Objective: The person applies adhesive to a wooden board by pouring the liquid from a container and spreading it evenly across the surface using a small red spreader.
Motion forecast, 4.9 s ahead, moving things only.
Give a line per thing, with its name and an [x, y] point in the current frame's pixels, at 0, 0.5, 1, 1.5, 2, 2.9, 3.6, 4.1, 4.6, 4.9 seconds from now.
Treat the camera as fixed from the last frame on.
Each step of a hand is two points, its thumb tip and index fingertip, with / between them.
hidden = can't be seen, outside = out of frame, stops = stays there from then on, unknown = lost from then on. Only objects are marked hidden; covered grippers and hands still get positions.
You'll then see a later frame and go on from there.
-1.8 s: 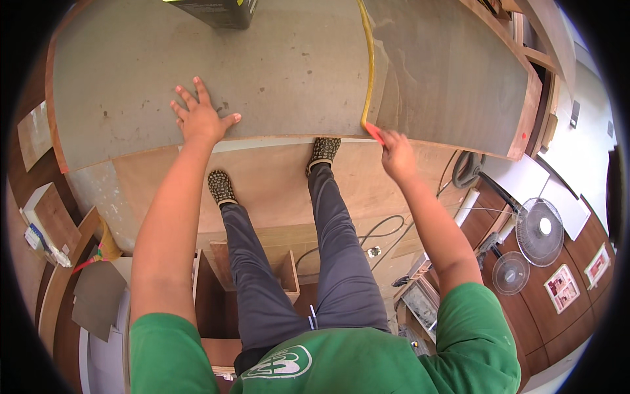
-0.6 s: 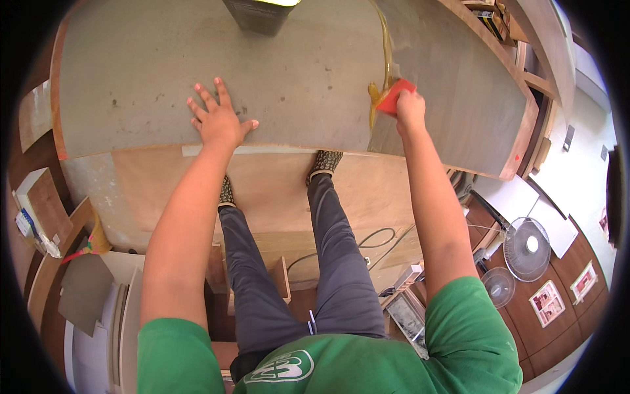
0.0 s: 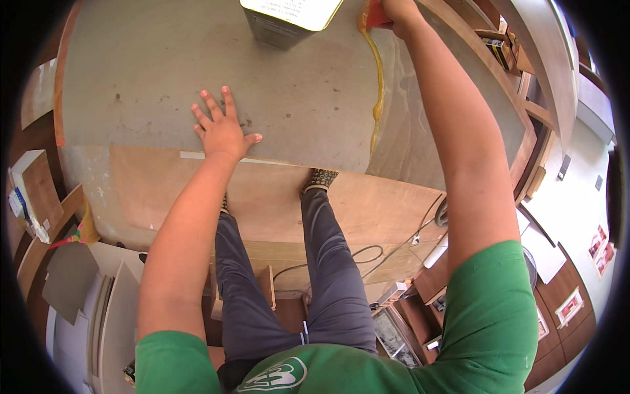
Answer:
small red spreader: [376, 15] [386, 63] [387, 76] [366, 173] [377, 134] [341, 187] [375, 119] [373, 71] outside [389, 38]
right hand: [385, 5]/[379, 3] [397, 78]/[393, 59] [398, 86]/[388, 72] [375, 186]/[370, 172] [380, 150]/[378, 132] [354, 195]/[348, 181] [376, 130]/[375, 120] [383, 57]/[377, 58] outside [397, 53]/[397, 37]

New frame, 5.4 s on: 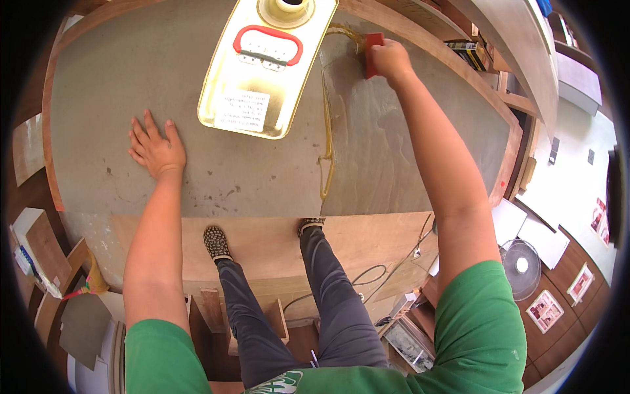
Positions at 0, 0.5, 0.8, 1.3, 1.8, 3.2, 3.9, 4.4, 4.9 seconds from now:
small red spreader: [373, 54] [373, 35] [341, 26] [342, 50] [370, 39] [426, 68] [371, 25] [335, 23] [317, 127]
right hand: [377, 47]/[373, 49] [373, 28]/[370, 30] [338, 22]/[337, 23] [358, 60]/[350, 48] [378, 43]/[372, 36] [423, 64]/[424, 65] [375, 26]/[375, 26] [340, 26]/[337, 20] [336, 141]/[326, 127]

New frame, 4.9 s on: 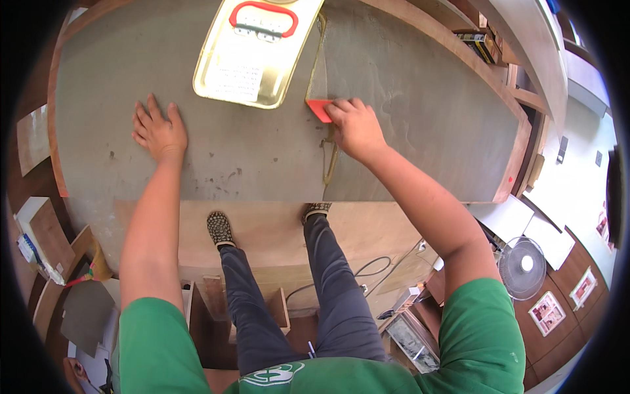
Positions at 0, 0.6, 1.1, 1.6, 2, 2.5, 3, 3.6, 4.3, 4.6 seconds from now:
small red spreader: [321, 109] [323, 147] [321, 160] [326, 162] [325, 161] [337, 145] [329, 147] [307, 166] [346, 136] [343, 122]
black and gold adhesive can with red handle: [255, 47] [259, 43] [247, 35] hidden hidden hidden hidden hidden hidden hidden
left hand: [171, 105]/[148, 95] [300, 57]/outside [257, 74]/outside unknown
right hand: [340, 124]/[330, 110] [342, 161]/[332, 144] [334, 174]/[328, 160] [339, 175]/[333, 162] [337, 175]/[330, 160] [347, 162]/[342, 145] [341, 167]/[337, 148] [314, 182]/[312, 162] [351, 155]/[348, 138] [357, 137]/[348, 119]

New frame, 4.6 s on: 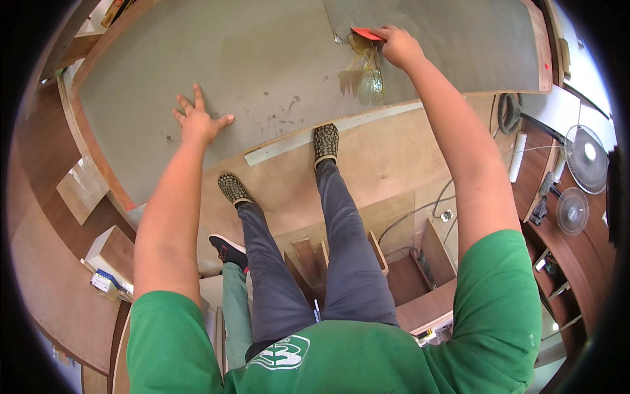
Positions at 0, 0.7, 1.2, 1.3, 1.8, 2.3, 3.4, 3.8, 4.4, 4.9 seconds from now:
small red spreader: [368, 34] [391, 125] [355, 40] [356, 31] [358, 91] [381, 101] [342, 29] outside outside outside
right hand: [386, 42]/[370, 31] [397, 133]/[387, 119] [370, 51]/[360, 39] [369, 39]/[358, 27] [381, 97]/[363, 85] [392, 116]/[377, 99] [341, 20]/[337, 25] outside outside outside

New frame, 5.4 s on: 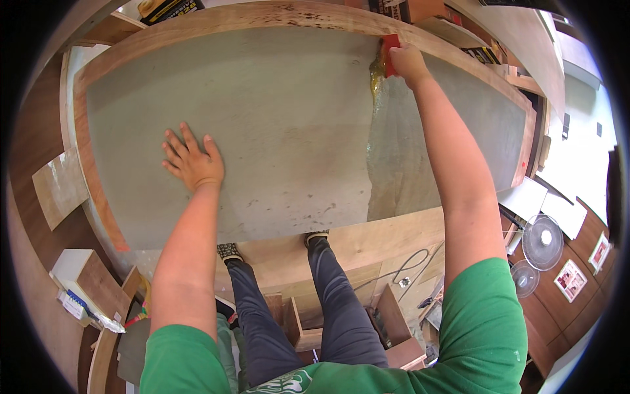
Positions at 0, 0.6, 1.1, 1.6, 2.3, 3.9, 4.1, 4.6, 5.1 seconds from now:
small red spreader: [390, 54] [330, 34] [287, 40] [379, 76] [373, 164] [352, 72] [353, 105] [358, 230] [347, 94]
right hand: [391, 50]/[387, 54] [330, 34]/[329, 34] [306, 57]/[296, 43] [392, 83]/[383, 72] [390, 175]/[379, 162] [369, 81]/[352, 69] [373, 113]/[353, 100] [364, 241]/[354, 230] [355, 110]/[349, 88]

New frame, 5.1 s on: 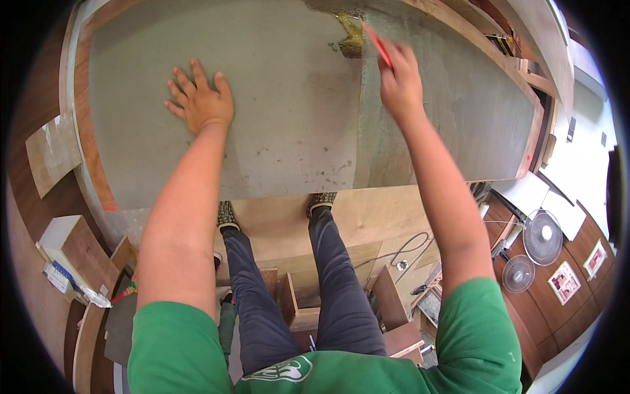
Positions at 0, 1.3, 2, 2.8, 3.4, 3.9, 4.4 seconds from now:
small red spreader: [377, 44] [350, 50] [358, 88] [365, 183] [328, 21] [334, 83] [334, 212]
right hand: [384, 61]/[380, 38] [369, 60]/[358, 42] [377, 100]/[362, 84] [374, 197]/[365, 179] [347, 33]/[335, 18] [353, 95]/[340, 81] [349, 222]/[338, 207]

